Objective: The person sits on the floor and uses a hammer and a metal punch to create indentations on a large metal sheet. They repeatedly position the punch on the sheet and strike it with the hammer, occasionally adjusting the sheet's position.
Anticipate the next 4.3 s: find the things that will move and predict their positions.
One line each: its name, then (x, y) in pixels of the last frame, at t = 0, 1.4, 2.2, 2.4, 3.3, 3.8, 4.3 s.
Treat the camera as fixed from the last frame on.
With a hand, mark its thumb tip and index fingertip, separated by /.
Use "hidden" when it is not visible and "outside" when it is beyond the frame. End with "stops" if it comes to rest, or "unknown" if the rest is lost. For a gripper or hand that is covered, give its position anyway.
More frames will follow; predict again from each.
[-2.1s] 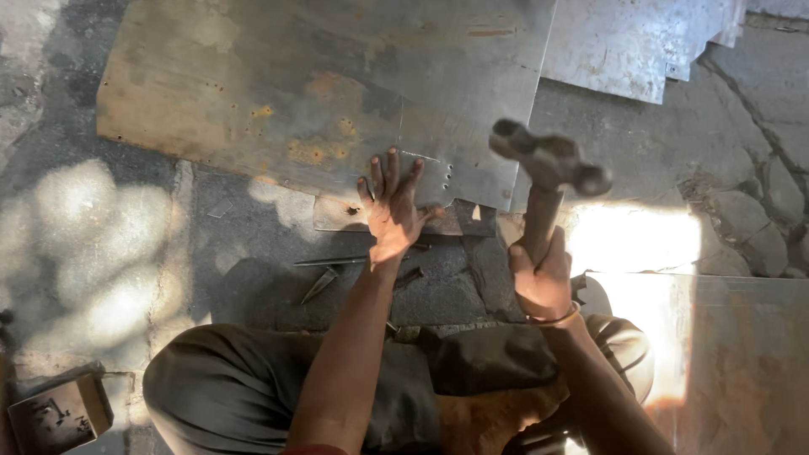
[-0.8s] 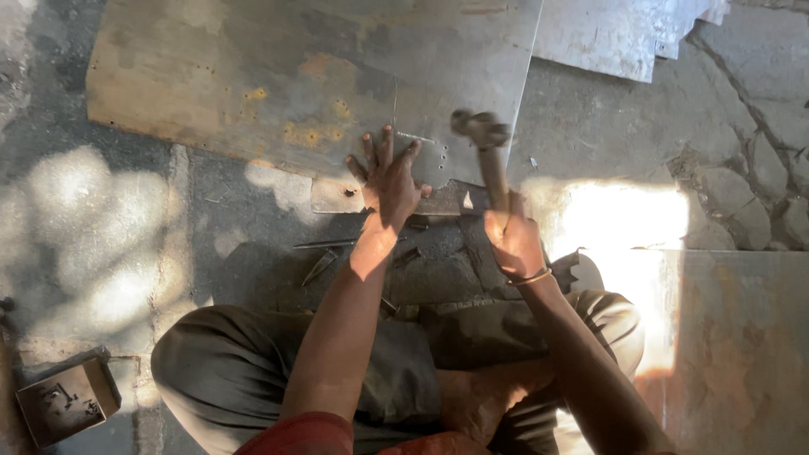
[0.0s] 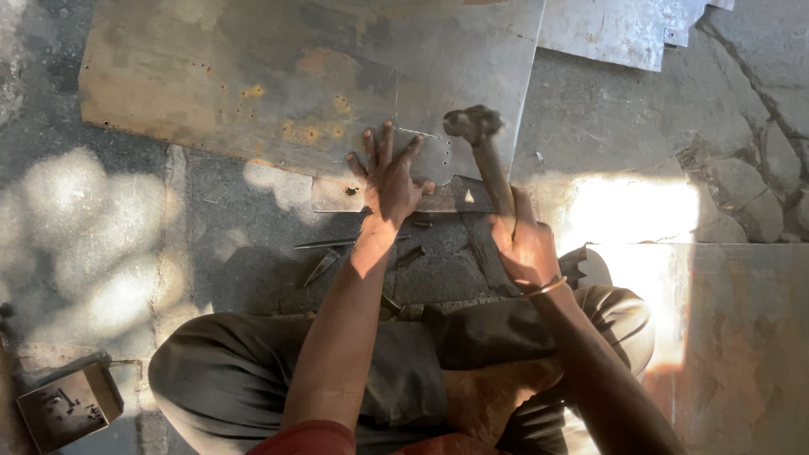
ball-peen hammer with wooden handle: (490, 171) (477, 158) (480, 203) (494, 211) (504, 203) (567, 189) (490, 157)
large rust-stained metal sheet: (322, 70) (322, 70) (322, 70) (330, 41) (294, 1) (285, 89) (285, 89)
left hand: (433, 189)/(421, 138) (432, 191)/(403, 131) (430, 193)/(401, 138) (295, 128)/(265, 95) (249, 143)/(254, 149) (205, 166)/(213, 168) (26, 346)/(25, 331)
right hand: (493, 214)/(509, 193) (481, 194)/(496, 169) (492, 233)/(504, 214) (506, 241)/(521, 226) (495, 226)/(497, 217) (492, 190)/(499, 186) (458, 163)/(461, 157)

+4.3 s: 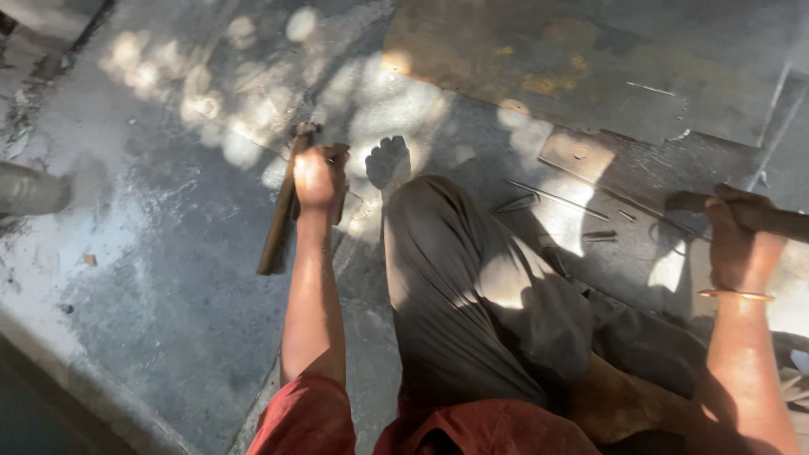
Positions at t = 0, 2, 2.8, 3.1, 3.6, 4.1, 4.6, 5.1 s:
ball-peen hammer with wooden handle: (765, 217) hidden outside (681, 365) (624, 368) stops
large rust-stained metal sheet: (594, 53) (594, 53) (594, 53) outside outside outside outside outside
left hand: (342, 154)/(347, 146) (407, 184)/(398, 175) (433, 60)/(431, 69) (483, 9)/(479, 17) outside outside outside outside

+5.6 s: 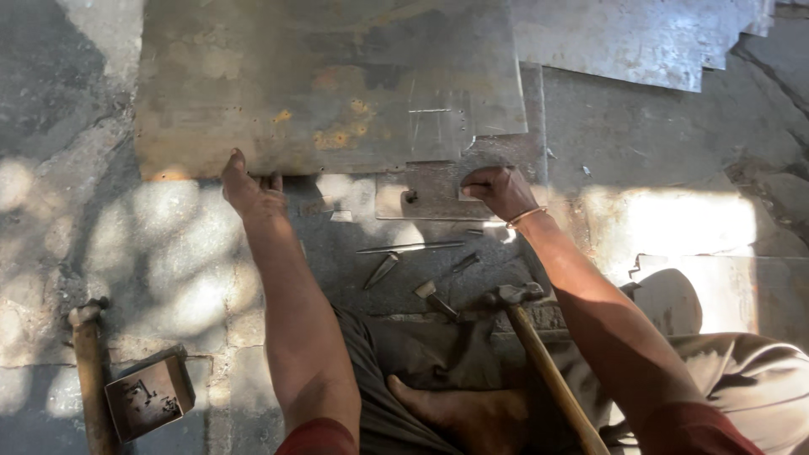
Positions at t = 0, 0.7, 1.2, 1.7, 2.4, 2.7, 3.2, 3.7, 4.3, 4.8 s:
ball-peen hammer with wooden handle: (544, 360) (563, 343) (515, 210) (512, 208) (630, 192) (621, 216) stops
large rust-stained metal sheet: (329, 76) (320, 103) stops
left hand: (235, 154)/(241, 157) (442, 217)/(457, 189) (437, 205)/(454, 186) (446, 205)/(451, 191) (456, 223)/(454, 195) (483, 240)/(483, 217) (116, 380)/(116, 370) (144, 379)/(151, 375) (147, 374)/(143, 365) (252, 349)/(254, 340)
right hand: (459, 187)/(459, 182) (531, 313)/(527, 308) (524, 227)/(531, 226) (521, 230)/(527, 215) (602, 222)/(622, 194) (577, 218)/(579, 196) (484, 263)/(477, 250) (377, 357)/(367, 348) (479, 276)/(476, 267) (519, 266)/(514, 256)

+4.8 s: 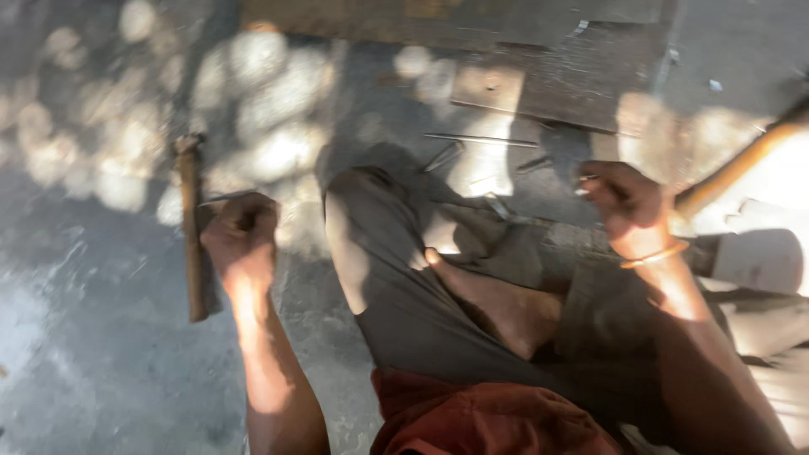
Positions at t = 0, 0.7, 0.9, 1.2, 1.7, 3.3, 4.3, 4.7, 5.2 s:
large rust-stained metal sheet: (455, 18) (455, 18) (455, 18) (455, 18) (455, 18) outside outside outside outside
left hand: (276, 209)/(279, 203) (480, 192)/(481, 176) (294, 174)/(288, 158) (335, 224)/(327, 194) (362, 163)/(361, 142) (312, 181)/(292, 158) outside (299, 164)/(307, 141) (298, 269)/(290, 268)
right hand: (584, 189)/(582, 176) (617, 179)/(607, 178) (627, 163)/(626, 156) (707, 180)/(729, 151) (758, 269)/(770, 251) outside outside (449, 33)/(431, 30) (427, 98)/(423, 83)

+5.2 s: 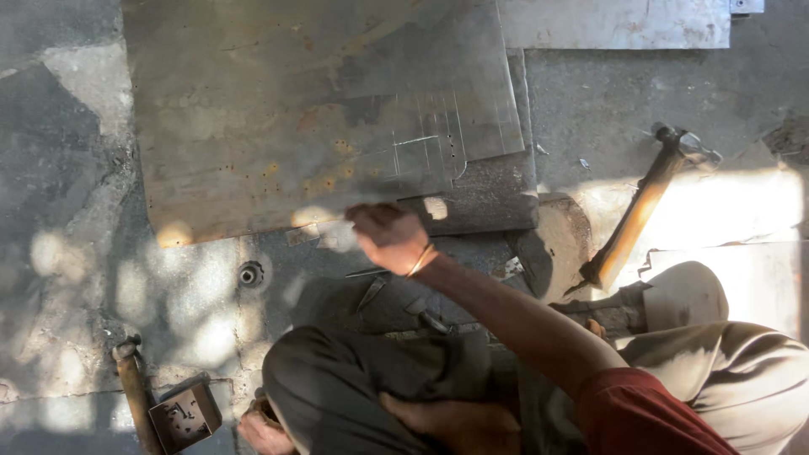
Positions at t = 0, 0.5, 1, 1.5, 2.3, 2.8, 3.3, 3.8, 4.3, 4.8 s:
large rust-stained metal sheet: (326, 95) (332, 107) (332, 107) (346, 106) (372, 117) (352, 138) (346, 140) (343, 147) (334, 149) (334, 154)
left hand: (278, 405)/(269, 406) (275, 328)/(264, 317) (529, 287)/(536, 280) (479, 210)/(456, 157) (486, 243)/(492, 222) (465, 237)/(497, 212) (464, 243)/(493, 228) (460, 236)/(488, 208) (461, 236)/(483, 184) (457, 234)/(485, 193)
right hand: (361, 227)/(353, 219) (596, 228)/(584, 211) (560, 240)/(556, 235) (631, 218)/(620, 222) (508, 201)/(493, 203) (509, 195)/(499, 191) (507, 199)/(502, 195) (516, 215)/(511, 217) (507, 219)/(510, 225) (495, 220)/(500, 215)

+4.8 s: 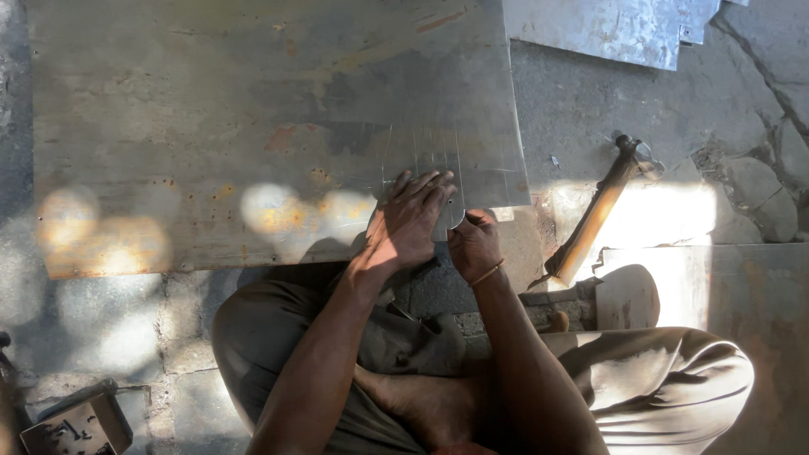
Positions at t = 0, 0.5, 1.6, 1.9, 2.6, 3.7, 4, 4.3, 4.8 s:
ball-peen hammer with wooden handle: (599, 211) (599, 211) (599, 211) (599, 211) (599, 211) (599, 211) (599, 211) (599, 211) (625, 212)
large rust-stained metal sheet: (272, 114) (273, 118) (282, 91) (267, 88) stops
small dark metal punch: hidden hidden hidden (493, 230) (464, 163) (458, 167) (457, 166) (449, 164) (432, 150)
left hand: (416, 230)/(451, 188) (417, 229)/(448, 188) (446, 226)/(450, 172) (447, 188)/(443, 162) (410, 148)/(419, 121) (450, 156)/(445, 146) (450, 156)/(445, 146) (451, 163)/(444, 148) (451, 162)/(442, 149)
right hand: (451, 215)/(458, 210) (452, 216)/(469, 209) (518, 152)/(509, 164) (515, 232)/(510, 231) (458, 162)/(463, 158) (452, 170)/(455, 171) (450, 168)/(455, 166) (448, 165)/(456, 171) (595, 219)/(648, 213)

